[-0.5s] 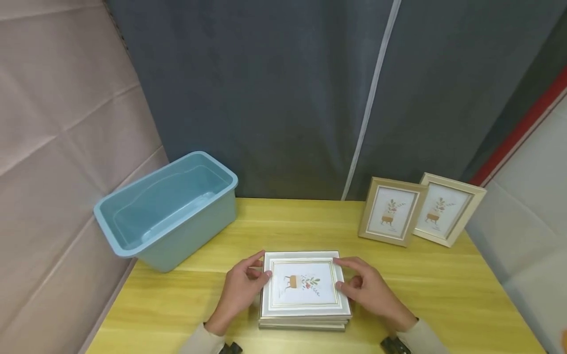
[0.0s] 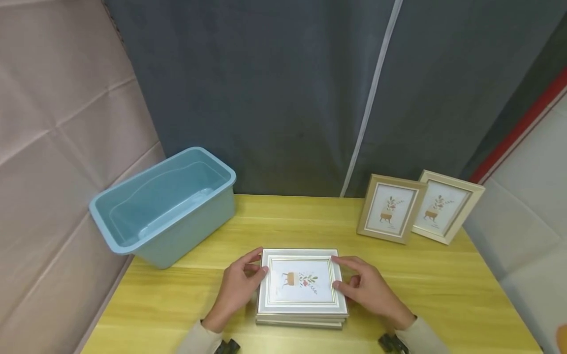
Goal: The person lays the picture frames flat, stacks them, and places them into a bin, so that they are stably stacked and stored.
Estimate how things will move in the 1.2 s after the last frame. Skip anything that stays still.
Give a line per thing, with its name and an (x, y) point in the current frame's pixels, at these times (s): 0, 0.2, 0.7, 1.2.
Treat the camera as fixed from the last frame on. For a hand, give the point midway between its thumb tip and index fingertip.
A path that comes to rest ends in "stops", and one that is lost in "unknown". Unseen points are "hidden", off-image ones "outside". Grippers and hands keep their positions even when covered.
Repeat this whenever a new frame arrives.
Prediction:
right hand: (332, 274) (332, 272) (345, 252) (365, 231)

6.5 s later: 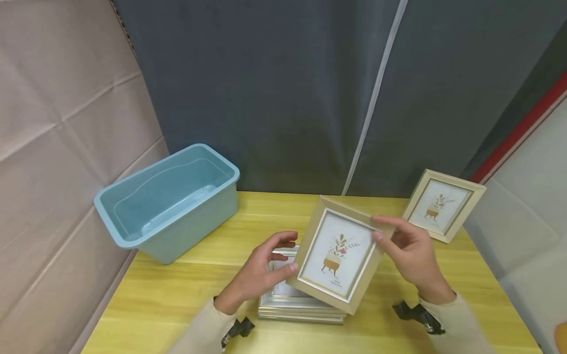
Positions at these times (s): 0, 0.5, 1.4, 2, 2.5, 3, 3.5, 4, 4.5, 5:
tan wooden picture frame: (338, 255) (322, 272) (334, 250) (330, 245) (327, 240) (327, 239) (321, 242) (316, 259) (312, 265) (307, 271)
left hand: (298, 251) (306, 265) (298, 258) (291, 259) (291, 256) (293, 255) (285, 256) (275, 257) (269, 257) (267, 258)
right hand: (376, 231) (357, 243) (371, 225) (368, 222) (367, 222) (366, 226) (359, 233) (350, 242) (346, 253) (341, 261)

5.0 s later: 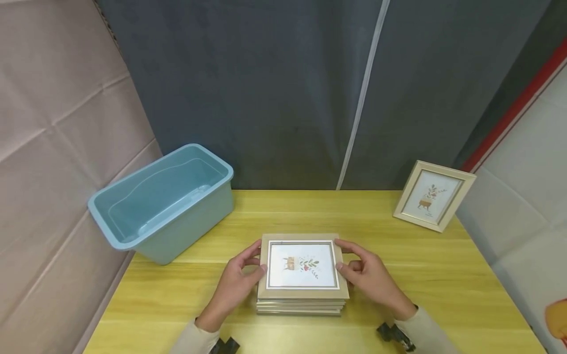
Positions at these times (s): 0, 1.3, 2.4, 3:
right hand: (336, 255) (333, 258) (367, 224) (403, 200)

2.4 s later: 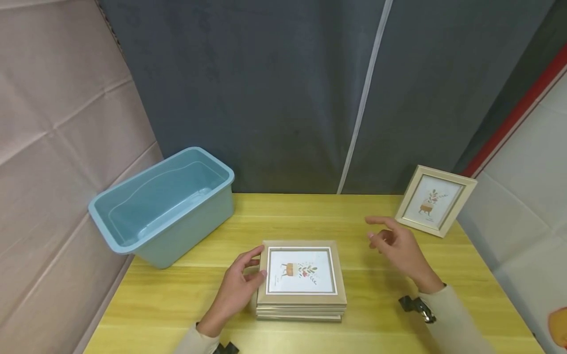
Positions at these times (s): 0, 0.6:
right hand: (369, 228) (404, 204)

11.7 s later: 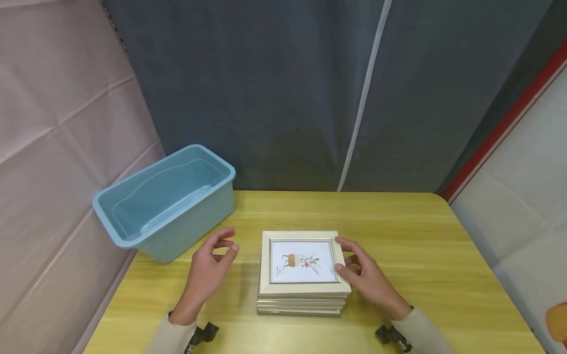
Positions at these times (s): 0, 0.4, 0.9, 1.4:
left hand: (234, 238) (184, 228) (121, 227) (111, 224)

